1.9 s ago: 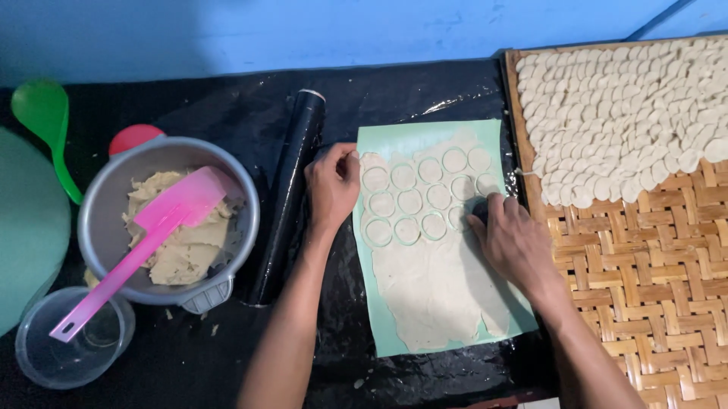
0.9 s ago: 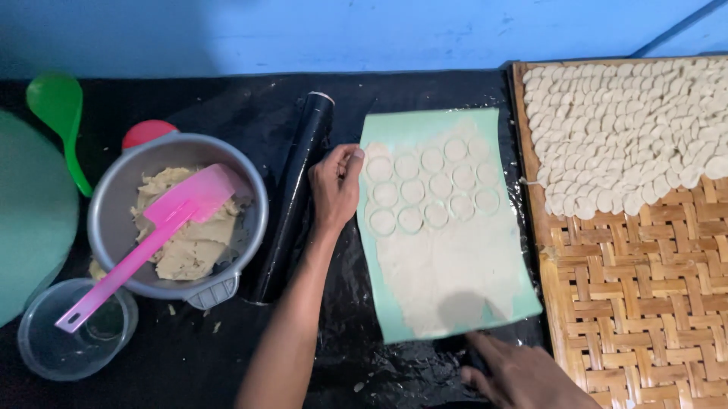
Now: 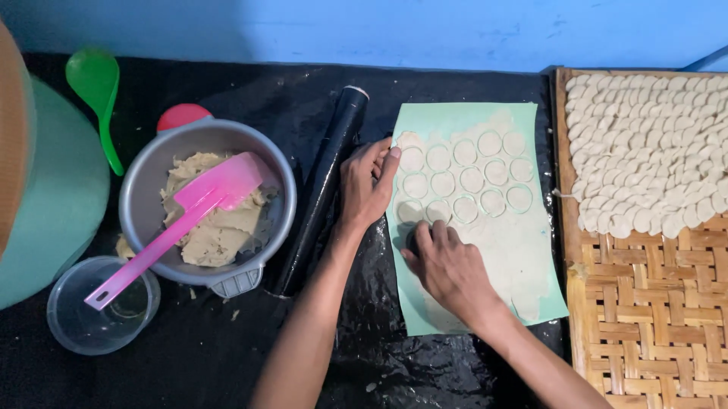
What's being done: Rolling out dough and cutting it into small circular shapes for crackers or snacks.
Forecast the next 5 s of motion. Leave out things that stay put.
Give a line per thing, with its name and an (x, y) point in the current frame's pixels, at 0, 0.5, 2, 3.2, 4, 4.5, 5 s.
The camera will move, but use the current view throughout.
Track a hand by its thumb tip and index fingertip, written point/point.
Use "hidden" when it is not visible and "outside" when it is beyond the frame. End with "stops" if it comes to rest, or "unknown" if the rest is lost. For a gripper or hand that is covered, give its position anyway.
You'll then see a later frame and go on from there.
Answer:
small black round cutter: (416, 241) (430, 230) (480, 229) (505, 225) (538, 220) (523, 218) (530, 217)
left hand: (396, 149)/(394, 139) (396, 146)/(395, 138) (398, 147)/(397, 137) (381, 158)/(376, 122) stops
right hand: (402, 250)/(424, 234) (418, 243)/(442, 232) (467, 236)/(494, 223) (490, 234)/(517, 216) (522, 222)/(547, 227) (512, 217)/(541, 222) (516, 220)/(542, 221)

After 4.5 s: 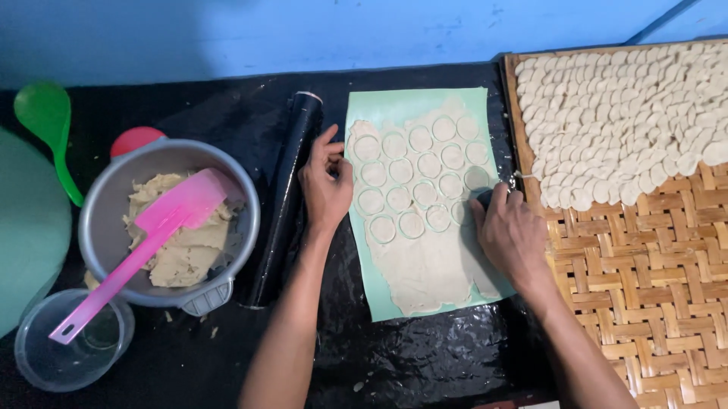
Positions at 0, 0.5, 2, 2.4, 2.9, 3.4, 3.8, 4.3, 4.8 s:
small black round cutter: (486, 200) (491, 198) (381, 219) (396, 219) (393, 242) (406, 239) (413, 221) (411, 224) (447, 218)
green mat with rolled dough: (428, 203) (428, 203) (427, 173) stops
round dough disc: (400, 170) (400, 170) (400, 144) stops
round dough disc: (444, 128) (444, 128) (443, 106) stops
round dough disc: (468, 127) (468, 127) (467, 106) stops
round dough disc: (420, 139) (420, 139) (421, 113) stops
right hand: (476, 201)/(504, 202) (477, 202)/(503, 201) (372, 229)/(391, 208) (387, 226)/(411, 216) (381, 251)/(408, 241) (398, 247)/(421, 236) (400, 231)/(425, 216) (398, 235)/(421, 216) (434, 226)/(459, 209)

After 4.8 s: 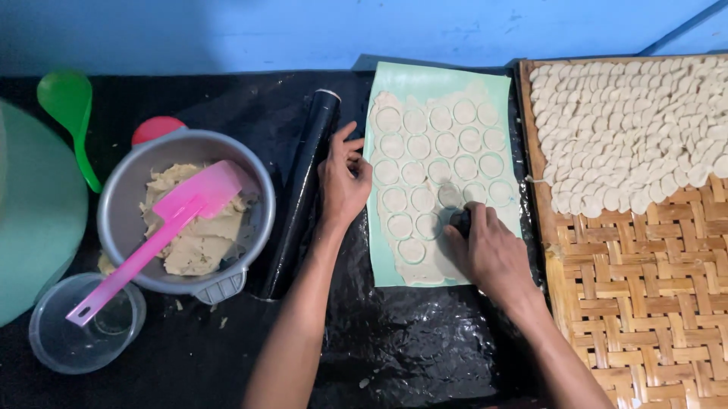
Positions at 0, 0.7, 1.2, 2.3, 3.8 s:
small black round cutter: (460, 220) (451, 220) (487, 218) (437, 260) (457, 246)
right hand: (447, 228)/(471, 211) (440, 232)/(464, 219) (475, 224)/(501, 208) (424, 272)/(447, 249) (445, 252)/(474, 240)

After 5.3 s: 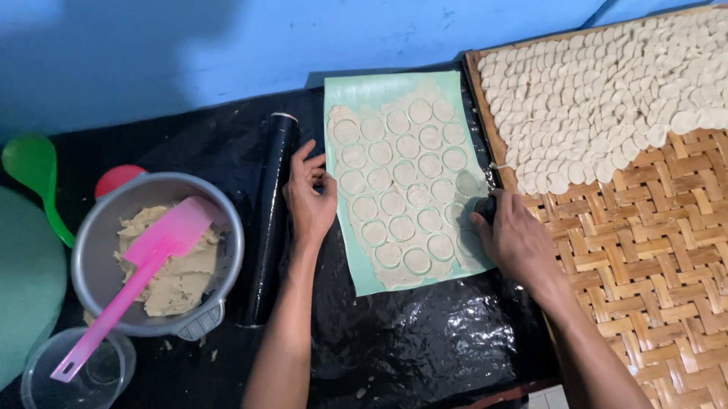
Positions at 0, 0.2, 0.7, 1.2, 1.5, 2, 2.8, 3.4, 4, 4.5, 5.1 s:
small black round cutter: (485, 208) (477, 206) (477, 203) (462, 155) (452, 121) (452, 128) hidden hidden hidden hidden hidden
green mat with rolled dough: (409, 182) (409, 182) (407, 186) (412, 244) (408, 248) (423, 226) (491, 217) (484, 233) (488, 235) (482, 235) (476, 237)
pink spatula: (149, 264) (149, 264) (149, 264) (149, 264) (149, 264) (163, 265) (578, 207) (537, 229) (534, 232) (506, 231) (670, 203)
round dough disc: (381, 152) (381, 152) (378, 158) (370, 226) (370, 229) (378, 219) (472, 184) (475, 191) (479, 194) (471, 192) (661, 153)
round dough disc: (420, 111) (420, 111) (416, 117) (384, 167) (380, 173) (389, 162) (546, 138) (527, 162) (529, 166) (528, 165) (514, 168)
round dough disc: (442, 110) (442, 110) (438, 114) (403, 153) (397, 157) (407, 150) (573, 139) (545, 169) (546, 172) (542, 173) (529, 173)
round dough disc: (398, 122) (398, 122) (394, 128) (371, 187) (370, 192) (379, 180) (500, 147) (494, 166) (495, 171) (491, 172) (476, 173)
left hand: (326, 174)/(311, 141) (326, 177)/(310, 142) (326, 183)/(313, 152) (341, 277)/(325, 252) (351, 289)/(325, 258) (356, 278)/(355, 259) (405, 199)/(420, 189) (417, 199)/(429, 188) (425, 204)/(434, 194) (418, 204)/(428, 194) (408, 201)/(416, 196)
right hand: (473, 216)/(498, 200) (463, 213)/(492, 208) (466, 204)/(493, 204) (455, 138)/(480, 111) (416, 145)/(443, 106) (110, 318)/(138, 299) (590, 259)/(579, 241) (543, 266)/(551, 249) (548, 267)/(551, 248) (520, 266)/(515, 258) (660, 228)/(670, 226)

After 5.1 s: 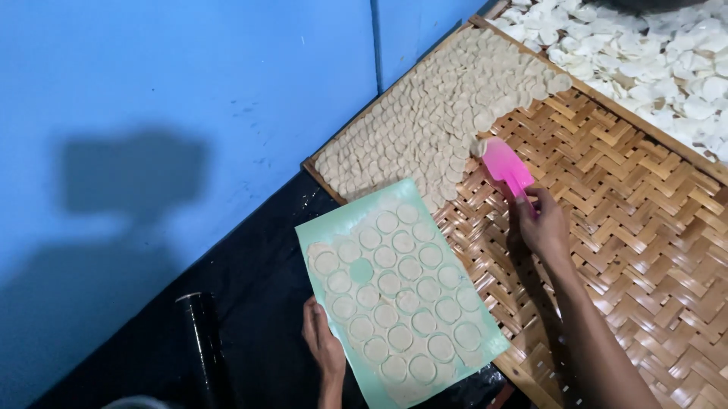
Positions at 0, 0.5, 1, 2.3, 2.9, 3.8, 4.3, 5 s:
pink spatula: (513, 177) (516, 159) (449, 237) (437, 235) (515, 157) (474, 232) (466, 235) (459, 233)
round dough disc: (479, 148) (481, 132) (471, 146) stops
round dough disc: (387, 222) (387, 220) (399, 223) (391, 215) (481, 127) (483, 133) stops
right hand: (520, 200)/(528, 192) (521, 178)/(530, 171) (467, 265)/(468, 247) (458, 257)/(453, 254) (521, 178)/(527, 174) (485, 257)/(491, 243) (480, 255)/(484, 242) (479, 256)/(473, 251)

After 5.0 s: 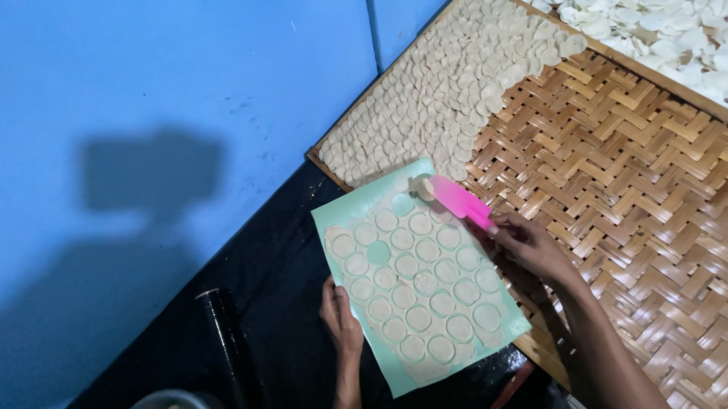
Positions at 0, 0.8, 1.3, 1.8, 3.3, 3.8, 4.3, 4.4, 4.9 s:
pink spatula: (471, 209) (537, 120) (554, 112) (445, 222) (538, 127) (550, 110) (484, 167) (440, 215) (405, 243)
round dough disc: (424, 189) (499, 92) stops
round dough disc: (386, 219) (387, 220) (387, 217) (389, 216) (498, 97) (510, 85) (507, 93) stops
right hand: (492, 233)/(486, 228) (546, 140)/(545, 138) (558, 140)/(567, 126) (469, 246)/(467, 227) (545, 154)/(547, 148) (556, 133)/(562, 127) (505, 199)/(505, 181) (472, 238)/(467, 220) (438, 271)/(427, 247)

